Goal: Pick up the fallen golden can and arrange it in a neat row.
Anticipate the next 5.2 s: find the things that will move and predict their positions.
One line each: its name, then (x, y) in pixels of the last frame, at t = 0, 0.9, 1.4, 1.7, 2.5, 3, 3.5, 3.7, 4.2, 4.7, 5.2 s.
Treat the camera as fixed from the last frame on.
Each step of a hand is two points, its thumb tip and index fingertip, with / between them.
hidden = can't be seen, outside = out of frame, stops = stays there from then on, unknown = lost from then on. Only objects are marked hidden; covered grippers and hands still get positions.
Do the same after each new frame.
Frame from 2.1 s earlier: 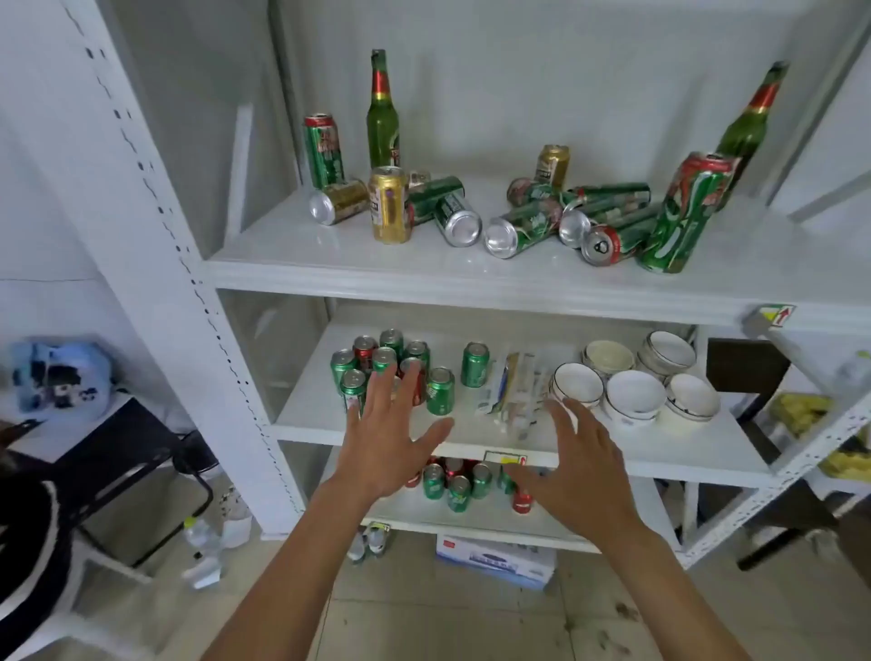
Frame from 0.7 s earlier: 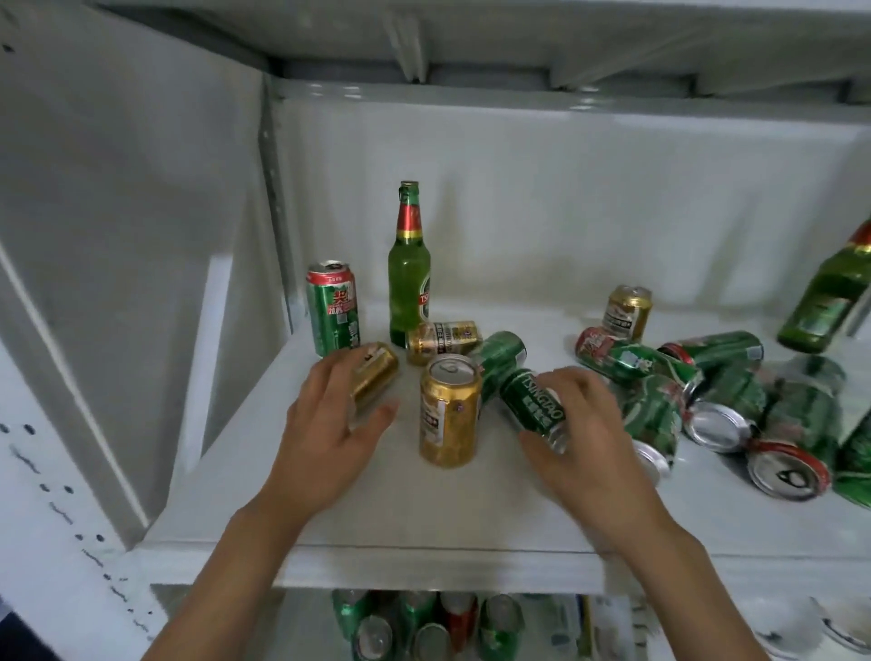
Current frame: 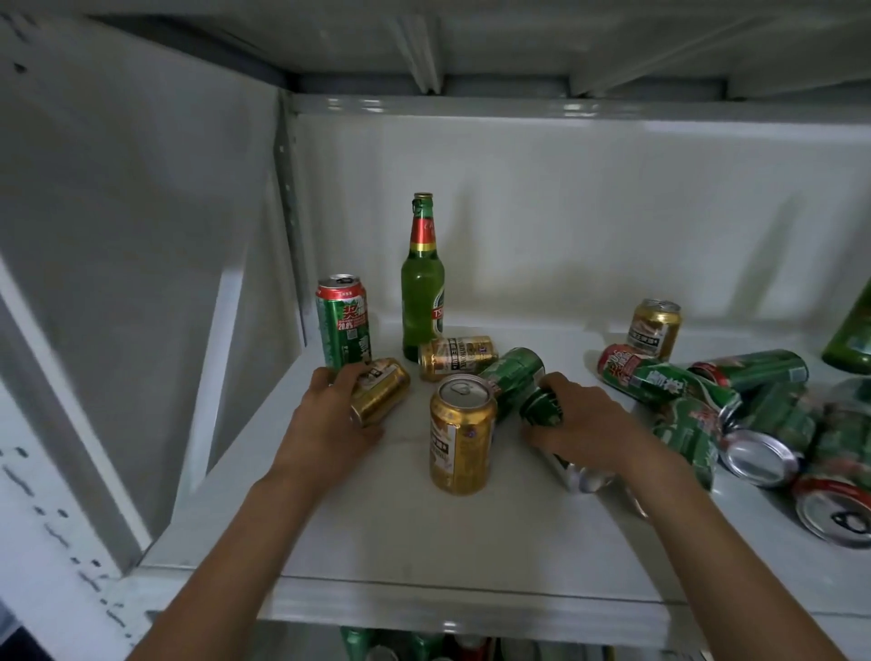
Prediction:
gold can: (377, 390) (358, 415) stops
short green Tsingtao can: (562, 439) (541, 425) stops
tall green can with red rim: (509, 377) (509, 377) (509, 377) (509, 377) (507, 376) (510, 373) (430, 336) (409, 364) (407, 376) (430, 359) (430, 359)
tall green can with red rim: (683, 443) (683, 443) (683, 443) (683, 443) (670, 462) (665, 462) (656, 450) (595, 451) (558, 452) stops
left hand: (381, 429)/(363, 366) (382, 404)/(368, 360) (374, 407)/(369, 358) (389, 370)/(406, 343) (476, 411)/(467, 403) (480, 386)/(475, 374) (443, 313)/(457, 271) (424, 332)/(439, 286) (422, 342)/(443, 294) (444, 319)/(457, 296) (506, 326)/(499, 313)
right hand: (523, 436)/(533, 388) (513, 437)/(528, 365) (524, 433)/(546, 354) (647, 443)/(639, 397) (709, 548)/(634, 466) (676, 541)/(648, 446) (669, 418)/(695, 356) (589, 436)/(623, 376) (543, 432)/(581, 368) (702, 403)/(681, 381) (725, 308)/(722, 305)

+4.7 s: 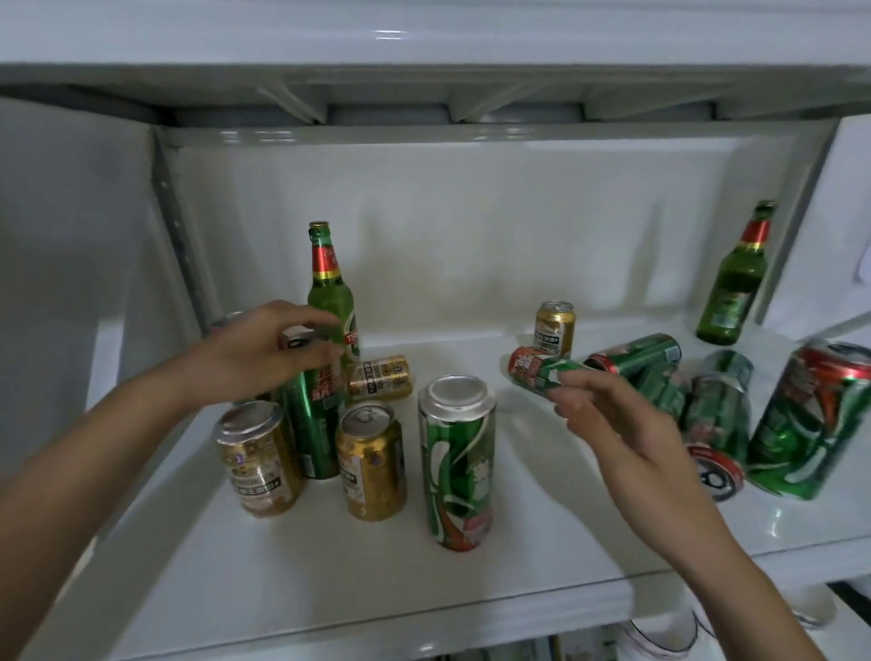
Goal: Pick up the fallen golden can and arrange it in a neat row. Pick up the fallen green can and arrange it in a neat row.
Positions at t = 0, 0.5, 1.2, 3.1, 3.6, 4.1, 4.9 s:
gold can: (377, 379) (377, 379) (382, 376) (409, 368) stops
gold can: (554, 330) (554, 330) (552, 329) (493, 356) stops
tall green can with red rim: (713, 439) (713, 439) (713, 439) (713, 439) (713, 439) (732, 450) (645, 428)
tall green can with red rim: (808, 420) (808, 420) (808, 420) (808, 420) (808, 420) (797, 419) outside
left hand: (341, 349)/(352, 324) (409, 346)/(402, 334) (359, 391)/(357, 370) unknown
right hand: (567, 400)/(552, 381) (596, 307)/(595, 304) (533, 335)/(553, 303) (713, 333)/(714, 280) outside/(868, 324) (837, 429)/(848, 360) outside

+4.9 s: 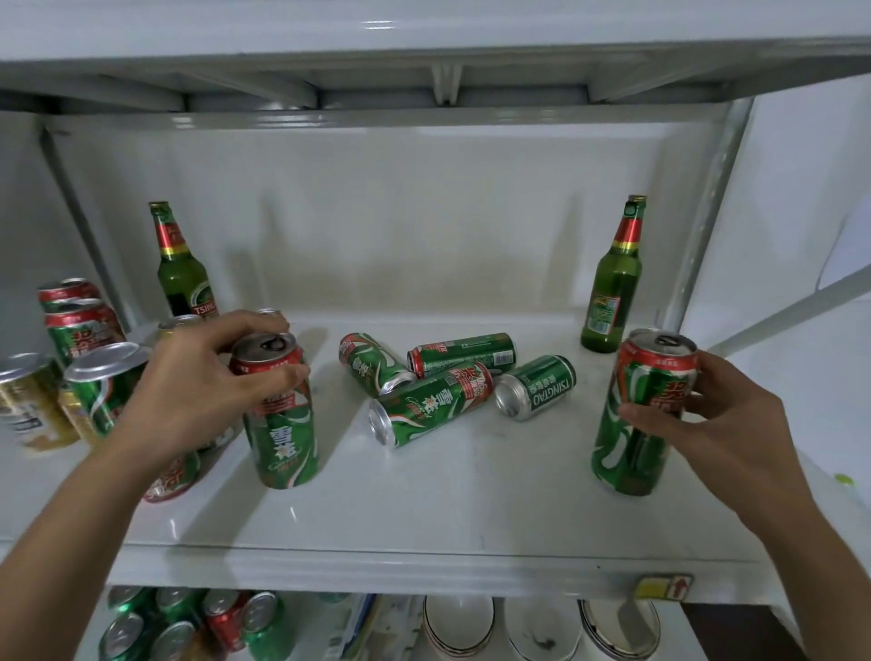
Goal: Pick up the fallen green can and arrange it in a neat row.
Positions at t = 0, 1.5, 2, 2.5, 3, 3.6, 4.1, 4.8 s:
tall green can with red rim: (430, 403) (448, 405) (418, 386) (385, 402) stops
short green Tsingtao can: (535, 386) (532, 385) (507, 365) (488, 413) stops
tall green can with red rim: (374, 365) (374, 365) (374, 365) (374, 365) (374, 365) (374, 365) (348, 364) (363, 325)
tall green can with red rim: (461, 356) (461, 356) (461, 356) (461, 356) (461, 356) (461, 356) (469, 358) (449, 326)
left hand: (299, 378)/(291, 330) (478, 411)/(480, 362) (449, 366)/(434, 311) (399, 383)/(368, 328) (390, 343)/(373, 282) (339, 310)/(360, 306) (364, 389)/(392, 377) (362, 328)/(368, 294)
right hand: (624, 415)/(662, 348) (525, 417)/(507, 363) (491, 389)/(506, 357) (474, 409)/(495, 376) (467, 402)/(497, 374) (405, 292)/(415, 292) (436, 367)/(412, 334) (439, 317)/(444, 282)

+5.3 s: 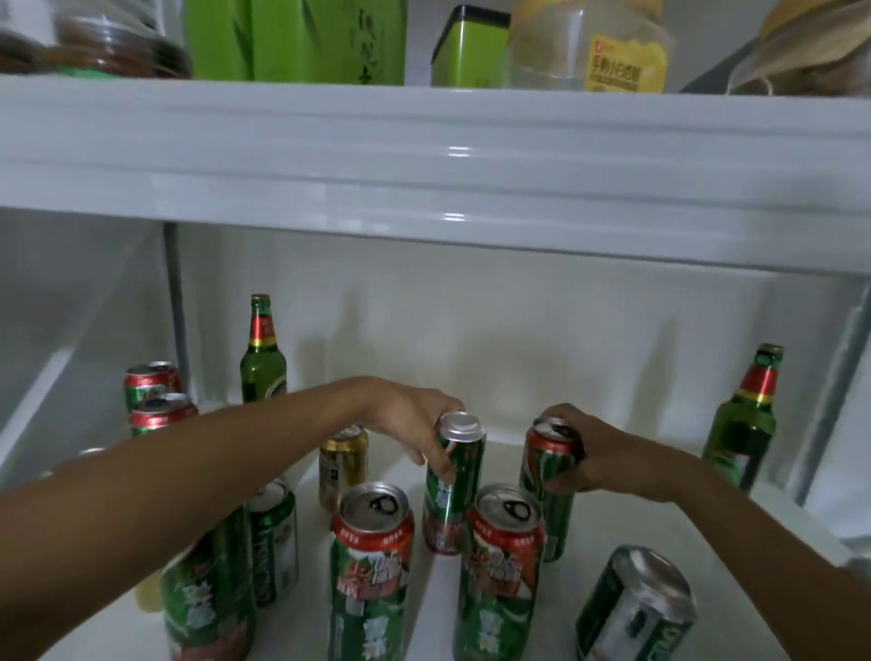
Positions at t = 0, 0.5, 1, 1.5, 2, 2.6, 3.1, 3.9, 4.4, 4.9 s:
gold can: (93, 513) (93, 513) (93, 513) (93, 513) (84, 507) outside outside outside stops
gold can: (145, 561) (145, 561) (145, 561) (145, 561) (145, 547) outside (12, 567) (21, 564) stops
gold can: (258, 447) (258, 447) (258, 447) (258, 447) (258, 447) (258, 447) (258, 447) (258, 447) (247, 466) (207, 368)
gold can: (343, 466) (343, 466) (343, 466) (343, 466) (343, 466) (343, 466) (343, 466) (343, 466) (336, 461) (270, 379)
tall green can with red rim: (453, 481) (441, 468) stops
tall green can with red rim: (550, 488) (548, 459) stops
left hand: (447, 473)/(459, 439) (405, 422)/(423, 336) (136, 404)/(173, 338) (26, 473)/(65, 409) (70, 525)/(78, 462) outside outside (215, 419)/(257, 385) (243, 468)/(271, 442) (184, 366)/(234, 334)
right hand: (550, 494)/(535, 432) (521, 415)/(518, 374) (264, 390)/(263, 369) (34, 474)/(90, 430) (108, 562)/(176, 495) outside/(11, 521) outside/(33, 524) (288, 423)/(329, 386) (327, 462)/(348, 431) (252, 368)/(292, 339)

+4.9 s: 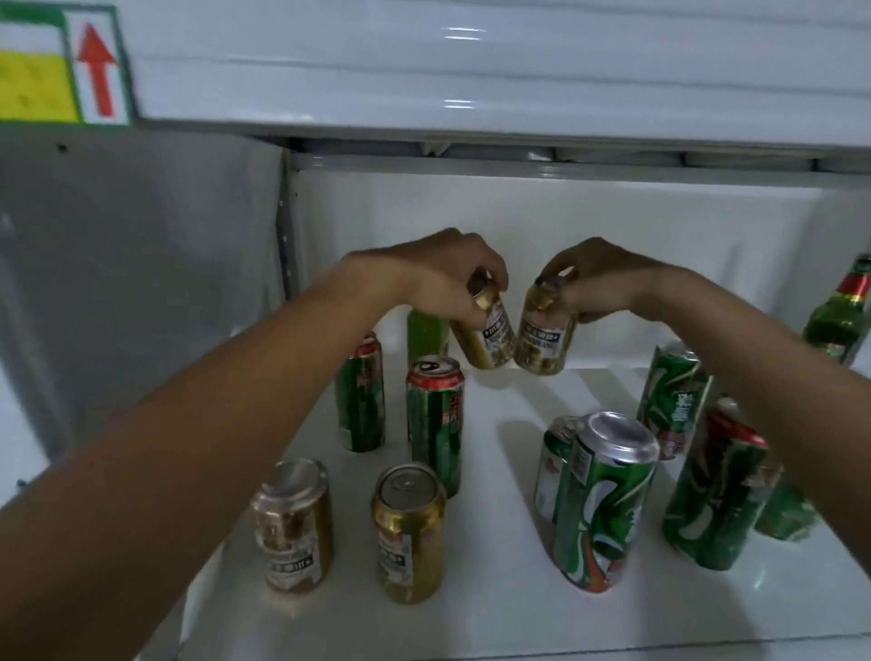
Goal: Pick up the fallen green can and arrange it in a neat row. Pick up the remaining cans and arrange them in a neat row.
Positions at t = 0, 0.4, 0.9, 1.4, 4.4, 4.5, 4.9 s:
gold can: (482, 324) (380, 313) (335, 424) (340, 483) hidden hidden hidden
gold can: (546, 327) (456, 314) (464, 435) (458, 490) hidden hidden hidden
short green Tsingtao can: (555, 470) (555, 470) (555, 470) (555, 470) hidden outside outside
left hand: (486, 323)/(507, 287) (388, 311)/(414, 257) (346, 417)/(375, 373) (338, 463)/(367, 432) unknown
right hand: (533, 319)/(537, 287) (425, 306)/(457, 268) (447, 444)/(451, 382) (457, 500)/(450, 445) outside outside outside

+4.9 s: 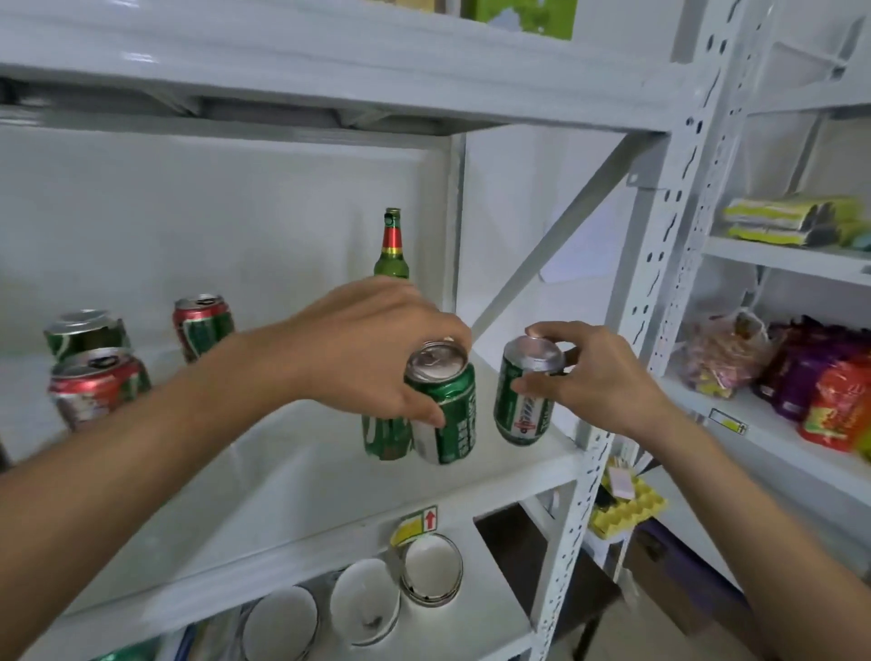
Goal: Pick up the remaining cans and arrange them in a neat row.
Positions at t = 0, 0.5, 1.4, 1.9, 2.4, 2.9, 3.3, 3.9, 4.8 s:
short green Tsingtao can: (441, 402) (468, 414) (461, 413) stops
tall green can with red rim: (386, 429) (386, 429) (386, 429) (386, 429) (387, 390) (326, 367) (319, 357) stops
tall green can with red rim: (126, 440) (126, 440) (126, 440) (126, 440) (125, 436) (236, 381) stops
short green Tsingtao can: (527, 390) (531, 397) (530, 394) (506, 414) (506, 414) (506, 414) (506, 414) hidden hidden
tall green can with red rim: (87, 337) (87, 337) (87, 337) (87, 337) (87, 337) (87, 337) (87, 337) (104, 381) (212, 337)
tall green can with red rim: (204, 328) (204, 328) (204, 328) (204, 328) (204, 328) (204, 328) (204, 328) (208, 354) (331, 303)
left hand: (455, 423)/(462, 358) (470, 412)/(483, 371) (475, 389)/(467, 324) (208, 347)/(194, 290) (130, 416)/(144, 354) (244, 356)/(248, 308) (245, 351)/(252, 305) (114, 354)/(120, 303) (212, 306)/(229, 286)
right hand: (512, 386)/(523, 342) (523, 390)/(518, 345) (514, 389)/(517, 336) (488, 316)/(483, 302) (369, 386)/(348, 337) (313, 353)/(299, 311) (304, 343)/(292, 310) (167, 297)/(202, 289) (312, 302)/(320, 298)

